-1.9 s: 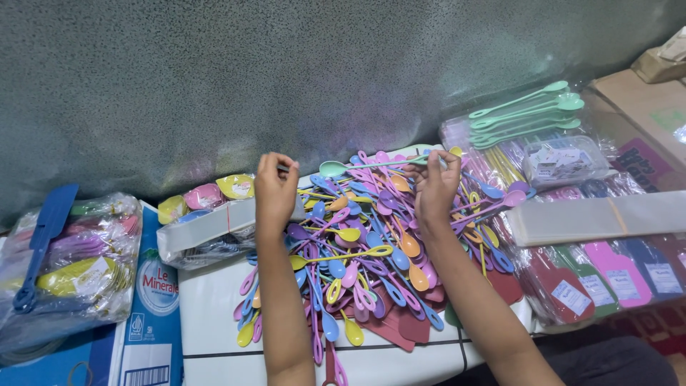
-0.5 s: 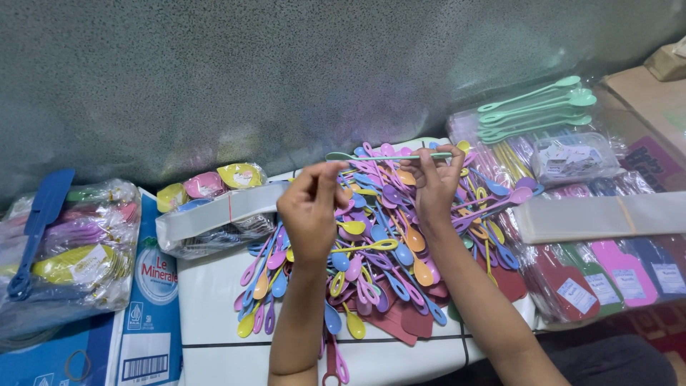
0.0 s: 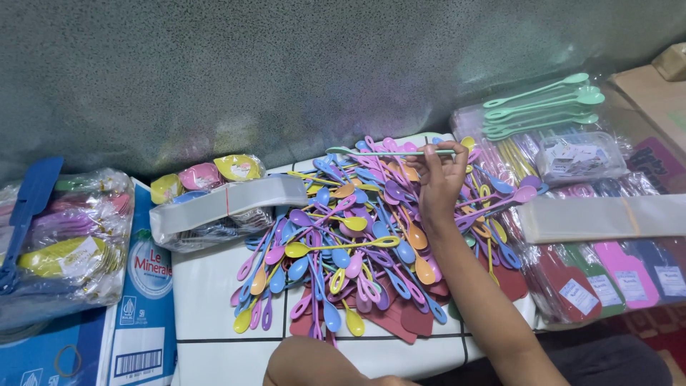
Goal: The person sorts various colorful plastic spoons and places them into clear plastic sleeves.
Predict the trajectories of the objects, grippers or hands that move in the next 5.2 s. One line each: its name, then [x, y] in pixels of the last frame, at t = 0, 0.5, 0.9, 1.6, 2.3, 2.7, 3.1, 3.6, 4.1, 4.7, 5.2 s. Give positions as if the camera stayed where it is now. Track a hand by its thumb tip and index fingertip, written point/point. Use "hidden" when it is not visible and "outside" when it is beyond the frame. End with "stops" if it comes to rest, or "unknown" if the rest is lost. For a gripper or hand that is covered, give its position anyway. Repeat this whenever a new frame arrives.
mint green long plastic spoon: [390, 153] [391, 154] [389, 151] [386, 149] [395, 155] [383, 151] [386, 145] [400, 151] [389, 150] [386, 158] [372, 180]
right hand: [430, 148]/[442, 146] [434, 148]/[445, 145] [429, 151]/[440, 146] [430, 149]/[439, 141] [414, 153]/[438, 147] [426, 153]/[427, 152] [426, 154]/[427, 154] [423, 153]/[446, 146] [430, 153]/[438, 147] [425, 154]/[427, 146] [398, 176]/[397, 155]

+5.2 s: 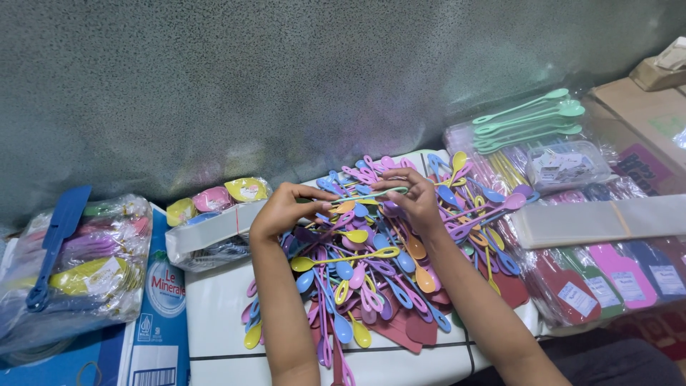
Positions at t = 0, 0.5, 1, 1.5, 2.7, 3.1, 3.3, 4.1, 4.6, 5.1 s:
mint green long plastic spoon: [361, 197] [363, 198] [362, 185] [371, 177] [370, 205] [364, 199] [359, 189] [358, 181] [348, 168] [312, 155]
left hand: [330, 209]/[334, 197] [343, 202]/[347, 193] [342, 190]/[345, 181] [351, 181]/[353, 173] [359, 203]/[354, 179] [343, 209]/[344, 201] [338, 195]/[331, 181] [310, 209]/[298, 161] [310, 216]/[297, 186] [308, 211]/[295, 180]
right hand: [386, 193]/[384, 174] [380, 206]/[374, 186] [378, 191]/[373, 177] [385, 183]/[384, 168] [396, 207]/[381, 196] [376, 200]/[375, 191] [368, 192]/[368, 187] [364, 182]/[376, 181] [340, 167]/[344, 179] [306, 189]/[315, 186]

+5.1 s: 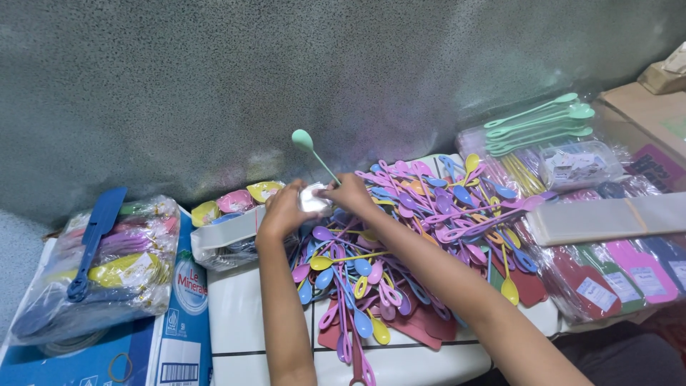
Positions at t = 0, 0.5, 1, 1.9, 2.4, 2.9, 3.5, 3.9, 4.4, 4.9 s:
mint green long plastic spoon: [324, 165] [338, 153] [397, 139] [500, 106] [501, 107] [492, 110] [485, 114] [487, 115] [494, 112] [485, 114]
clear plastic sleeve: [257, 221] [264, 217] [316, 193] [363, 154] [365, 154] [361, 158] [351, 163] [353, 162] [351, 159] [343, 160]
left hand: [320, 218]/[308, 189] [318, 217]/[309, 188] [327, 217]/[314, 181] [303, 173]/[298, 170] [301, 172]/[301, 171] [296, 168]/[300, 176] [284, 163]/[291, 187] [270, 164]/[283, 165] [251, 178]/[319, 167] [305, 176]/[324, 153]
right hand: [318, 197]/[327, 195] [329, 188]/[327, 187] [369, 171]/[367, 165] [429, 145]/[430, 134] [429, 145]/[430, 138] [427, 146]/[427, 143] [424, 147]/[424, 148] [425, 144]/[426, 146] [426, 139]/[423, 143] [417, 142]/[415, 144]

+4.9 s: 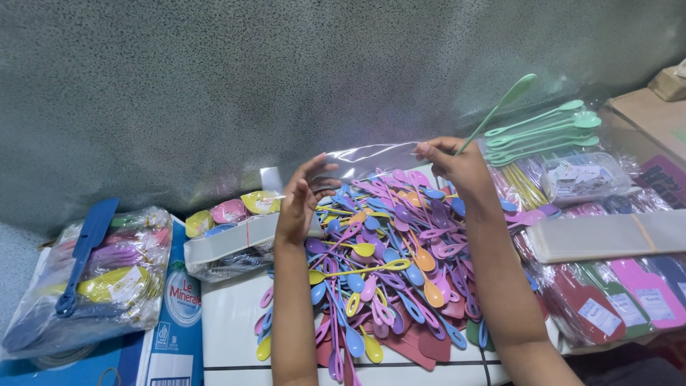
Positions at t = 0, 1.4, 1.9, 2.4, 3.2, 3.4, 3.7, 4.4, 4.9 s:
mint green long plastic spoon: [488, 118] [472, 125] [471, 125] [457, 129] [418, 150] [404, 159] [405, 153] [392, 167] [392, 164]
clear plastic sleeve: [343, 164] [336, 167] [334, 169] [326, 174] [302, 183] [293, 188] [270, 185] stops
left hand: [304, 181]/[324, 156] [320, 167]/[326, 182] [313, 167]/[326, 178] [317, 168]/[319, 170] [346, 174]/[347, 165] [332, 171]/[333, 163] [305, 168]/[307, 162] stops
right hand: [418, 145]/[416, 148] [410, 153]/[411, 151] [408, 153]/[408, 152] [398, 160]/[400, 159] [372, 171]/[373, 174] [379, 177]/[382, 175] [401, 168]/[404, 163] [400, 180]/[401, 175] [401, 179]/[400, 172]

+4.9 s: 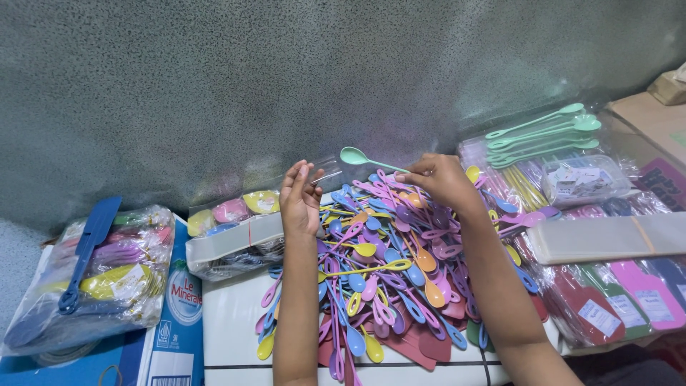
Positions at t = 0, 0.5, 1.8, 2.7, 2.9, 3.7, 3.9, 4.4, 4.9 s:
mint green long plastic spoon: [392, 167] [388, 175] [344, 170] [325, 176] [315, 181] [311, 185] [314, 183] [311, 181] [298, 186]
clear plastic sleeve: [268, 188] [271, 189] [256, 191] [272, 190] [280, 190] [295, 188] [301, 185] [304, 182] [309, 183]
left hand: [303, 168]/[303, 163] [311, 170]/[310, 163] [299, 171]/[296, 164] [317, 169]/[314, 161] [327, 169]/[324, 161] [342, 171]/[335, 163] [322, 171]/[320, 160] [266, 175]/[278, 166] [273, 173]/[285, 165]
right hand: [401, 183]/[401, 175] [400, 189]/[398, 181] [409, 164]/[419, 161] [385, 159]/[387, 157] [375, 165]/[378, 163] [361, 176]/[369, 168] [366, 175]/[374, 167] [368, 171]/[372, 168] [364, 173]/[362, 173]

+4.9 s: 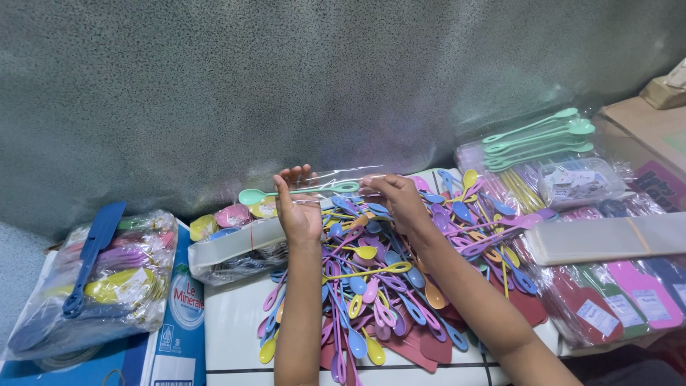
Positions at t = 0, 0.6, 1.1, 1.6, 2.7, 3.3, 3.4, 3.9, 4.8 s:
mint green long plastic spoon: [299, 192] [303, 188] [290, 175] [330, 176] [519, 110] [530, 126] stops
clear plastic sleeve: [310, 189] [307, 186] [302, 175] [331, 178] [509, 111] [526, 127] stops
left hand: [274, 179]/[286, 171] [303, 175]/[304, 166] [305, 174]/[298, 176] [341, 187]/[340, 185] [322, 187]/[316, 183] [271, 175]/[278, 183] [268, 175]/[275, 183] [251, 178]/[257, 183] [302, 176]/[312, 179]
right hand: [364, 178]/[362, 178] [369, 186]/[393, 154] [374, 198]/[371, 183] [381, 187]/[367, 172] [508, 113]/[508, 107] [537, 130]/[536, 131] [538, 129]/[536, 131] [538, 133]/[537, 135] [396, 200]/[397, 197]

